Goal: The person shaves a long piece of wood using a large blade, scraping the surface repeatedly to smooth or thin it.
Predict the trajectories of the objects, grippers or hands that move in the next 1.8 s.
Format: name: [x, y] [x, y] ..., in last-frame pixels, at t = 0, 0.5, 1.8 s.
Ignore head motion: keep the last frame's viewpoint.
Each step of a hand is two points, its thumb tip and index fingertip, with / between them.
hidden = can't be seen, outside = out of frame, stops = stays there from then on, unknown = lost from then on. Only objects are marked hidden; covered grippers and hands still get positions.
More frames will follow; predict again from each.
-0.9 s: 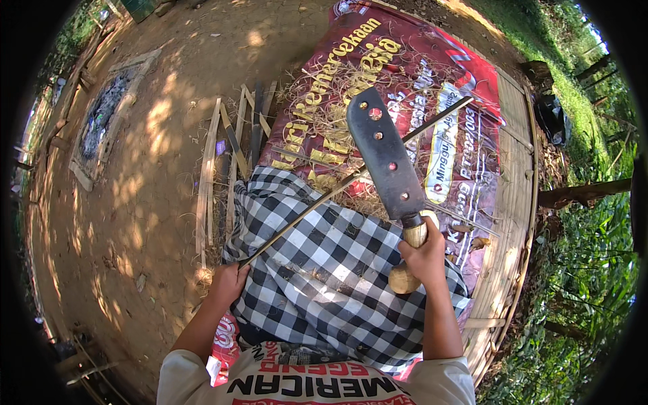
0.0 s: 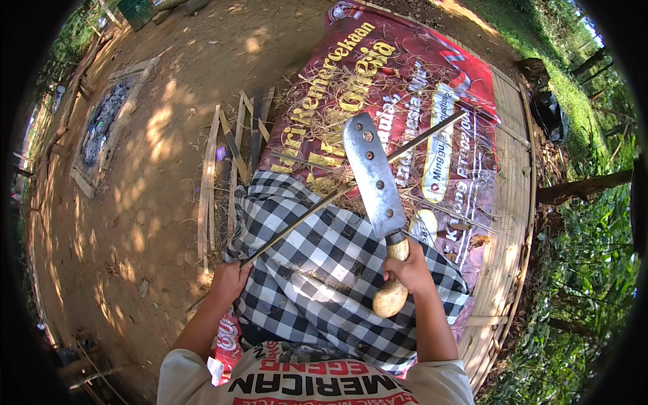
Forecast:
large perforated cleaver with wooden handle: [384, 208] [307, 258] [417, 192]
long thin bamboo strip: [327, 200] [335, 187] [325, 218]
left hand: [251, 264]/[242, 272] [250, 263]/[242, 271] [244, 277]/[238, 274]
right hand: [385, 264]/[388, 248] [348, 287]/[352, 270] [417, 238]/[424, 222]

